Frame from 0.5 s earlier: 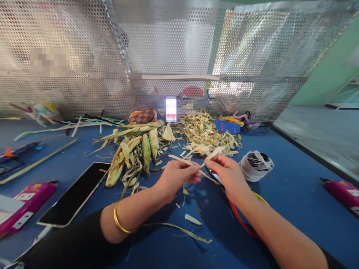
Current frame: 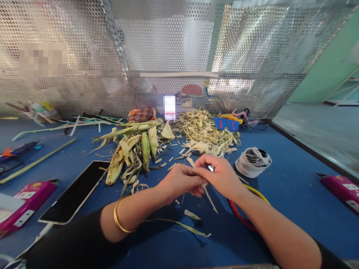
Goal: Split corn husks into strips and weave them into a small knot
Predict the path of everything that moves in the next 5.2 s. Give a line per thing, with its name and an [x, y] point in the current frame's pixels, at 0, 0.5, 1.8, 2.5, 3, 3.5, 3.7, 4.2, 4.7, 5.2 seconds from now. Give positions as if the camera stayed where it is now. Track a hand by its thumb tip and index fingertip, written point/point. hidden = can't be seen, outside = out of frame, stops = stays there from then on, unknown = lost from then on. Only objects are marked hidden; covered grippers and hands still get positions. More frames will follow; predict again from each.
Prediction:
knotted corn husk strips: [202, 182] [202, 180] [203, 181] [192, 165] [194, 164] [197, 168] [198, 168] [197, 163] [191, 154] [191, 156]
left hand: [209, 181]/[206, 187] [217, 185]/[209, 191] [210, 177]/[208, 183] [201, 162]/[195, 166] [200, 161]/[199, 163] [204, 166]/[201, 172] [204, 167]/[201, 172] [201, 163]/[199, 164] [194, 154]/[193, 154] [195, 157]/[192, 154]
right hand: [195, 168]/[196, 171] [198, 161]/[202, 167] [194, 164]/[200, 170] [197, 170]/[205, 179] [199, 167]/[203, 175] [201, 156]/[202, 163] [203, 155]/[203, 161] [205, 153]/[202, 161] [204, 160]/[202, 159] [193, 171]/[199, 182]

